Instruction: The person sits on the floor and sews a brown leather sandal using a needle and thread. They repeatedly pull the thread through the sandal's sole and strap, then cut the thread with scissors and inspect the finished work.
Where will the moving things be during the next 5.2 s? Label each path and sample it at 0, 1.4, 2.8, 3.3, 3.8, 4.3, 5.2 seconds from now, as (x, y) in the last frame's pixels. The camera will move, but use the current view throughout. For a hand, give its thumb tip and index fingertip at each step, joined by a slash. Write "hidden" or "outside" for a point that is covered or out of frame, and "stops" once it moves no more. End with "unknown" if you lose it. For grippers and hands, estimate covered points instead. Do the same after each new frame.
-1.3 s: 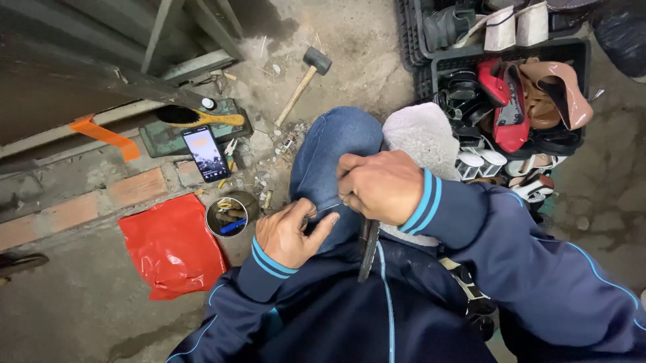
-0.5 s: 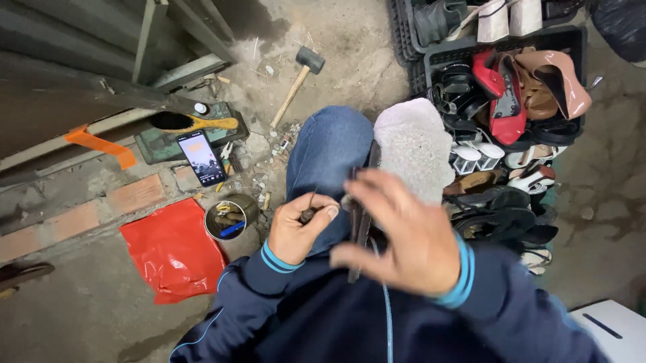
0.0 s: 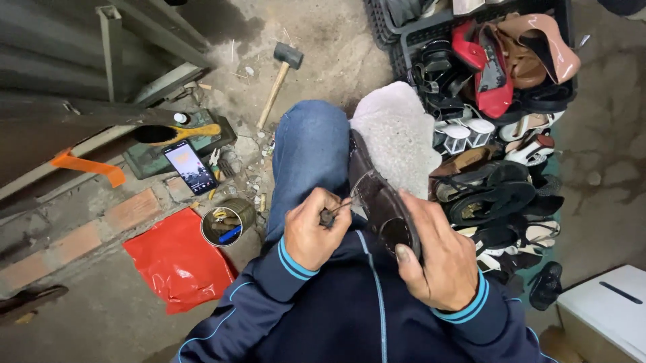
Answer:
brown leather sandal: (380, 200) (398, 197) (410, 252) (408, 274) (373, 182) (369, 163) (360, 174)
sewing awl: (329, 215) (353, 192) (361, 248) (345, 263) (334, 189) (336, 180) hidden
left hand: (344, 203)/(330, 215) (364, 185)/(359, 182) (379, 246)/(373, 230) (361, 254)/(370, 239) (343, 179)/(343, 179) (353, 174)/(353, 171) (334, 194)/(333, 191)
right hand: (399, 245)/(404, 194) (435, 232)/(430, 190) (454, 307)/(459, 270) (452, 323)/(463, 284) (409, 199)/(406, 180) (398, 179)/(395, 156) (385, 191)/(379, 170)

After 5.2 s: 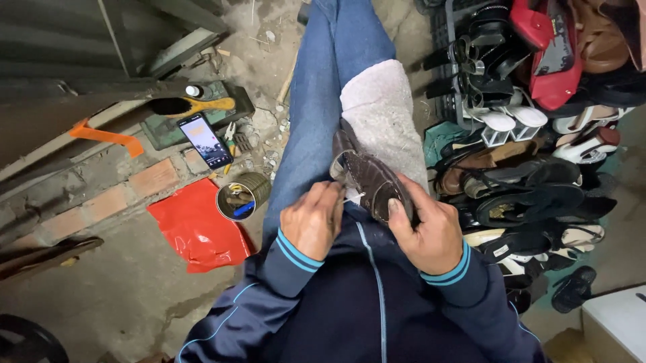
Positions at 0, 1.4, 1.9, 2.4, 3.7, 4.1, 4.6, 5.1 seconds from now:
brown leather sandal: (370, 176) (382, 176) (385, 176) (390, 174) (400, 180) (398, 176) stops
sewing awl: hidden (345, 184) (342, 183) (353, 180) (354, 180) (356, 174) (347, 180) (345, 186)
left hand: (341, 193)/(341, 189) (358, 176)/(357, 170) (356, 177)/(356, 170) (365, 176)/(362, 170) (361, 174)/(363, 169) (366, 172)/(362, 168) (365, 178)/(367, 179) (361, 185)/(364, 182)
right hand: (396, 199)/(393, 173) (417, 198)/(413, 173) (426, 200)/(427, 171) (437, 199)/(431, 224) (445, 195)/(448, 229) (444, 193)/(446, 228) (436, 194)/(453, 216) (431, 193)/(460, 224)

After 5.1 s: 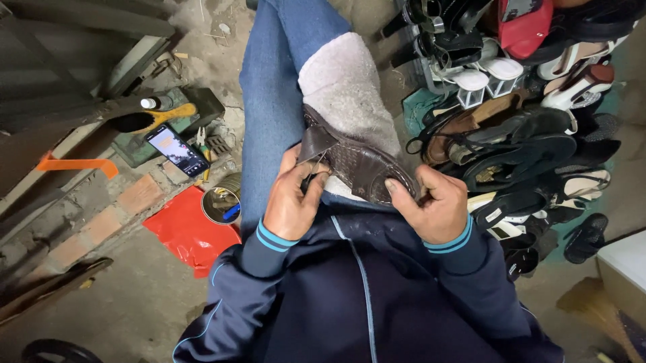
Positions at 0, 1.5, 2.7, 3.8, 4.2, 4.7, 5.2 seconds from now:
brown leather sandal: (356, 161) (354, 166) (340, 175) (339, 164) (333, 168) (317, 170) (315, 172)
sewing awl: (308, 179) (283, 194) (297, 197) (294, 181) (292, 175) (291, 184) hidden
left hand: (324, 176)/(327, 172) (309, 181)/(306, 182) (317, 186)/(315, 195) (300, 173)/(313, 167) (307, 168)/(308, 161) (301, 169)/(294, 174) (301, 170)/(298, 177)
right hand: (393, 175)/(428, 203) (380, 193)/(415, 211) (454, 184)/(460, 208) (362, 187)/(363, 139) (351, 191)/(354, 146) (335, 198)/(341, 152) (330, 199)/(340, 153)

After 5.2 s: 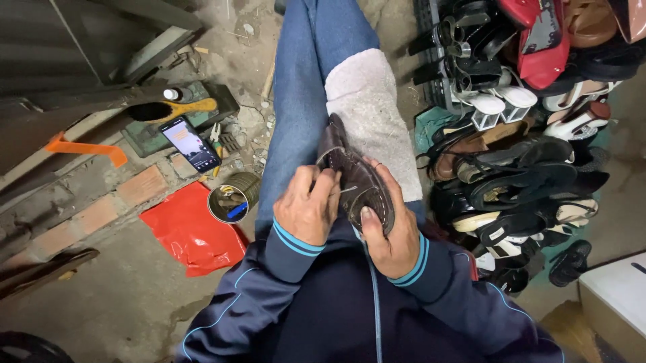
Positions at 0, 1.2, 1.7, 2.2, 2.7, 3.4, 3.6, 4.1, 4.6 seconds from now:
brown leather sandal: (354, 176) (355, 179) (362, 178) (366, 175) (376, 174) (383, 168) (394, 166) (393, 177) (402, 161)
sewing awl: hidden (319, 181) (325, 176) (329, 175) (337, 178) (341, 184) (344, 183) (347, 186) (349, 172)
left hand: (336, 174)/(332, 180) (324, 173)/(326, 167) (338, 169)/(336, 159) (342, 167)/(341, 162) (345, 171)/(349, 165) (359, 178)/(361, 174) (366, 181)/(368, 176) (370, 183)/(372, 183) (370, 171)/(372, 169)
right hand: (368, 204)/(381, 160) (372, 206)/(383, 159) (378, 204)/(386, 158) (386, 203)/(392, 161) (402, 197)/(409, 157) (413, 193)/(416, 149) (428, 185)/(420, 142) (498, 188)/(514, 215) (432, 217)/(443, 156)

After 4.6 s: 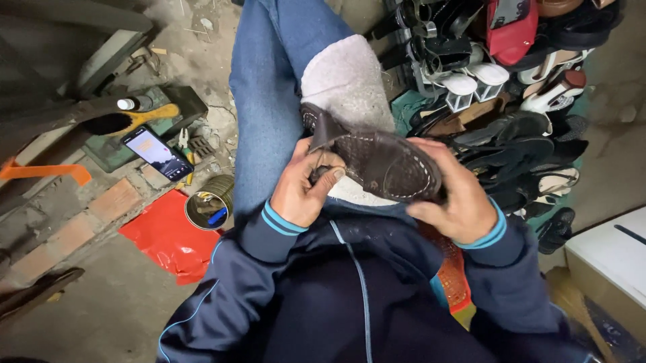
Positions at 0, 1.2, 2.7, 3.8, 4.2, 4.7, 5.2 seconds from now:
brown leather sandal: (370, 158) (376, 143) (372, 147) (345, 165) stops
sewing awl: (318, 174) (307, 203) hidden hidden hidden hidden hidden
left hand: (340, 171)/(341, 168) (323, 205)/(320, 177) (335, 196)/(345, 167) (317, 188)/(339, 166) (319, 187)/(341, 174) (324, 181)/(342, 164) (325, 180)/(339, 173)
right hand: (404, 215)/(411, 149) (397, 164)/(392, 155) (392, 162)/(388, 147) (354, 202)/(363, 168) stops

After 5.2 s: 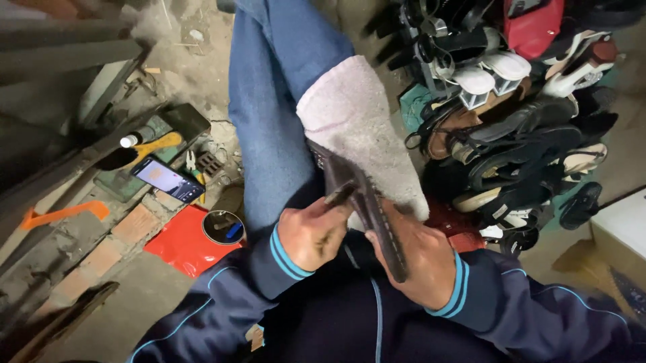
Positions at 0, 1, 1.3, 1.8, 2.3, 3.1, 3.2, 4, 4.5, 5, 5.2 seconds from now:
brown leather sandal: (361, 202) (315, 224) (310, 228) (309, 225) (312, 226) (319, 228) (311, 228) (303, 235) (325, 246) (345, 242) (339, 240)
sewing awl: hidden (282, 249) (275, 249) (277, 248) (285, 243) hidden hidden hidden hidden (301, 275) (305, 250)
left hand: (341, 217)/(355, 210) (294, 236)/(298, 224) (291, 236)/(289, 237) (289, 235)/(285, 230) (295, 235)/(289, 243) (315, 234)/(314, 234) (301, 227)/(302, 233) (269, 240)/(282, 253) (305, 260)/(294, 249) (310, 254)/(319, 274) (318, 246)/(323, 241)
right hand: (373, 237)/(380, 203) (398, 265)/(387, 223) (478, 158)/(492, 134) (366, 219)/(368, 216) (367, 224)/(355, 218) (365, 213)/(349, 204) (361, 217)/(346, 210) (352, 239)/(332, 232) (338, 314)/(339, 242) (365, 271)/(356, 243) (355, 270)/(353, 238)

